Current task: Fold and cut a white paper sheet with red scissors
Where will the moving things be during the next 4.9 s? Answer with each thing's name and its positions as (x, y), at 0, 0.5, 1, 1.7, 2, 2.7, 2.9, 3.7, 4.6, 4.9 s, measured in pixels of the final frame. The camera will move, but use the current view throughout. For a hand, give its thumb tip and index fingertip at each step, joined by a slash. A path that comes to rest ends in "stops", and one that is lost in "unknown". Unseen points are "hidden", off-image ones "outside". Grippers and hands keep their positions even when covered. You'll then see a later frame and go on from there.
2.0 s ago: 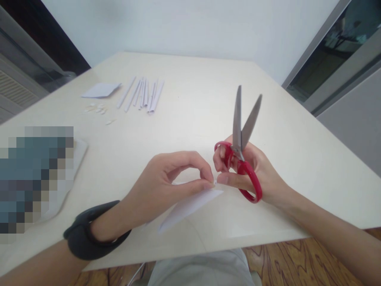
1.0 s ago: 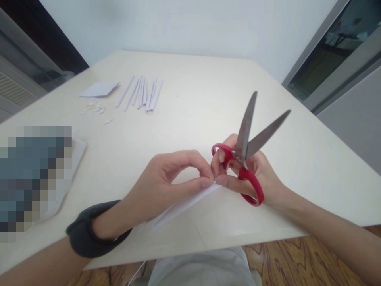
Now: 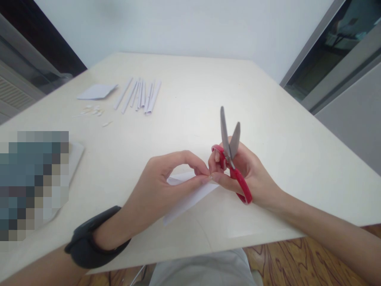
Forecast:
red-handled scissors: (230, 162) (227, 172) (232, 165) (228, 165) (226, 167) (232, 170) (234, 170) (211, 166) stops
white paper sheet with slits: (188, 195) (189, 192) (193, 195) (193, 189) (193, 188) (195, 197) (196, 204) (180, 193) stops
left hand: (205, 176)/(207, 178) (207, 174)/(206, 177) (207, 178)/(207, 181) (204, 172)/(203, 174) (203, 170)/(202, 175) (205, 174)/(209, 174) (204, 177)/(207, 173) (196, 162)/(198, 165) (200, 162)/(201, 163) (198, 160)/(200, 163)
right hand: (208, 186)/(223, 165) (209, 186)/(223, 167) (210, 180)/(225, 161) (212, 179)/(225, 163) (217, 180)/(223, 162) (225, 182)/(229, 162) (224, 182)/(229, 164) (207, 186)/(214, 168) (213, 181)/(219, 170) (215, 179)/(224, 170)

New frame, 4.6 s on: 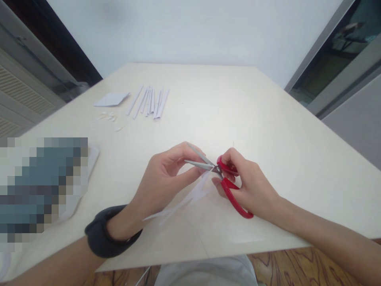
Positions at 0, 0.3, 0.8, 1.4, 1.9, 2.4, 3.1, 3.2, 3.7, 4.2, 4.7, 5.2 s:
red-handled scissors: (217, 169) (218, 169) (230, 154) (229, 156) (238, 144) (228, 160) (223, 163) (226, 162) (224, 160) (226, 158) (224, 158) (219, 153)
white paper sheet with slits: (187, 195) (188, 195) (187, 194) (192, 191) (198, 171) (202, 186) (203, 192) (203, 192) (204, 194) (216, 206) (210, 206) (208, 206)
left hand: (208, 167)/(209, 167) (206, 165)/(209, 167) (207, 163)/(205, 166) (202, 158)/(197, 157) (188, 146)/(185, 143) (202, 169)/(207, 164) (209, 176)/(211, 176) (208, 175)/(212, 174) (210, 176)/(214, 177) (209, 176)/(214, 172) (209, 171)/(214, 172) (208, 171)/(210, 174)
right hand: (220, 185)/(226, 174) (222, 184)/(230, 175) (221, 165)/(231, 166) (216, 177)/(227, 168) (226, 165)/(231, 157) (218, 176)/(230, 162) (218, 180)/(225, 166) (218, 177)/(228, 165) (215, 178)/(228, 165) (217, 173)/(227, 163) (217, 175)/(226, 162) (229, 160)/(224, 152)

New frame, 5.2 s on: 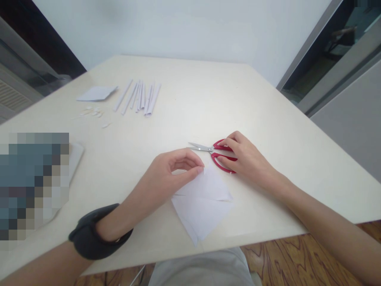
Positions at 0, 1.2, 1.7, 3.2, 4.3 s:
left hand: (201, 167)/(203, 170) (202, 167)/(203, 169) (203, 168)/(202, 170) (206, 169)/(206, 173) (206, 171)/(204, 178)
right hand: (222, 156)/(217, 148) (209, 173)/(207, 168) (209, 171)/(208, 169) (209, 169)/(212, 173) (210, 166)/(211, 172)

